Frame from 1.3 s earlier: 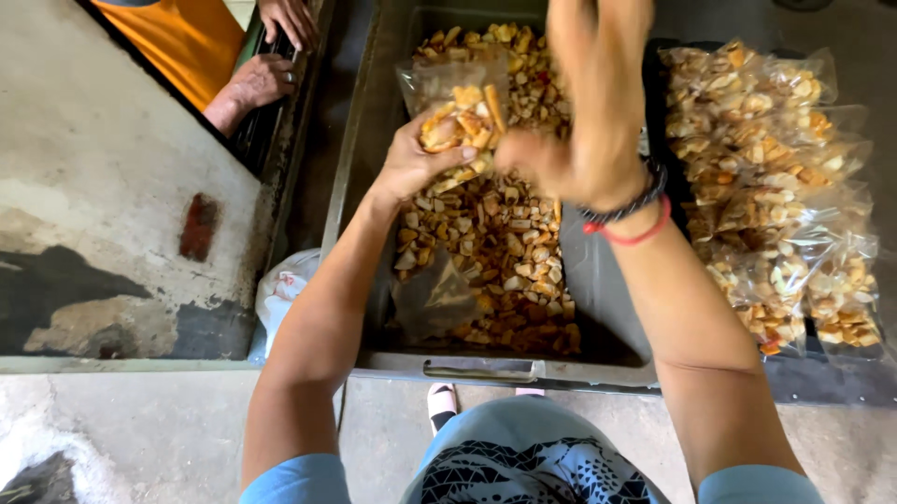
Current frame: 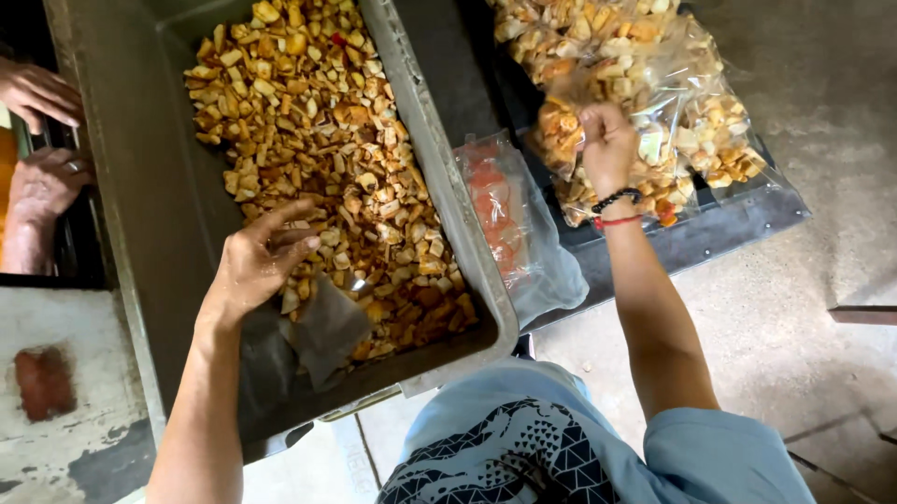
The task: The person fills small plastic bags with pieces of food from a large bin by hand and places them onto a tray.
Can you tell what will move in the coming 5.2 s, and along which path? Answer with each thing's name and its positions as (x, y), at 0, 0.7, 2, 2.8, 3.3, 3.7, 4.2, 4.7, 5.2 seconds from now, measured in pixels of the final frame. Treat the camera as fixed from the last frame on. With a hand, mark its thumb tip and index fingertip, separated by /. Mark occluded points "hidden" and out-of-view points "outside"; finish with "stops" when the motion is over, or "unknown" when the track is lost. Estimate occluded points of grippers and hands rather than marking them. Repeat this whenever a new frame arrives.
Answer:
small clear plastic bag: hidden (329, 327) (281, 250) (274, 225) (129, 218) (250, 227) (250, 185) (151, 190) (119, 178)
left hand: (312, 246)/(307, 203) (321, 290)/(311, 261) (240, 207)/(240, 198) (209, 205)/(213, 198) (30, 223)/(30, 222) (232, 197)/(238, 189) (200, 200)/(196, 193) (145, 215)/(137, 209) (121, 195)/(98, 181)
right hand: (586, 111)/(579, 115) (377, 67)/(369, 52) (291, 228)/(299, 215) (282, 181)/(284, 188) (314, 311)/(312, 294) (253, 226)/(250, 224) (281, 144)/(286, 149) (340, 215)/(337, 210) (360, 177)/(362, 144)

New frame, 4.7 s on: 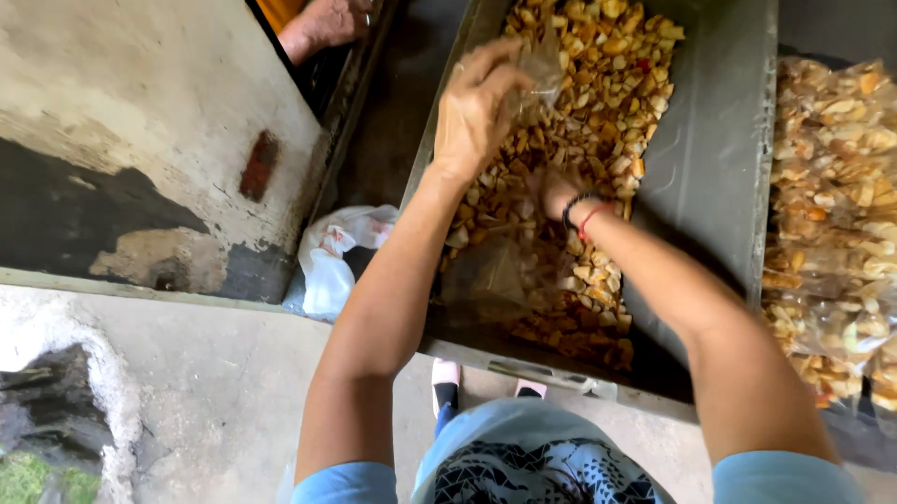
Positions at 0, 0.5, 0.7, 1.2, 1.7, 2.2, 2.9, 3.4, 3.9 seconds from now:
small clear plastic bag: (537, 77) (529, 51) (536, 48) (629, 169) (515, 159) (548, 179) (561, 169) (570, 154) (553, 145)
handful of food pieces: hidden hidden hidden hidden (589, 158) (581, 174) (574, 141) (610, 113) hidden
left hand: (503, 89)/(516, 82) (511, 63)/(517, 41) (520, 70)/(524, 56) (578, 169)/(617, 152) (527, 152)/(520, 143) (542, 176)/(558, 142) (555, 161)/(567, 104) (582, 157)/(571, 100) (579, 162)/(569, 111)
right hand: (534, 193)/(531, 186) (565, 175)/(584, 151) (525, 198)/(554, 163) (526, 210)/(537, 187) (581, 129)/(576, 127) (585, 116)/(566, 136) (571, 120)/(566, 114) (612, 102)/(616, 87) (569, 144)/(567, 125)

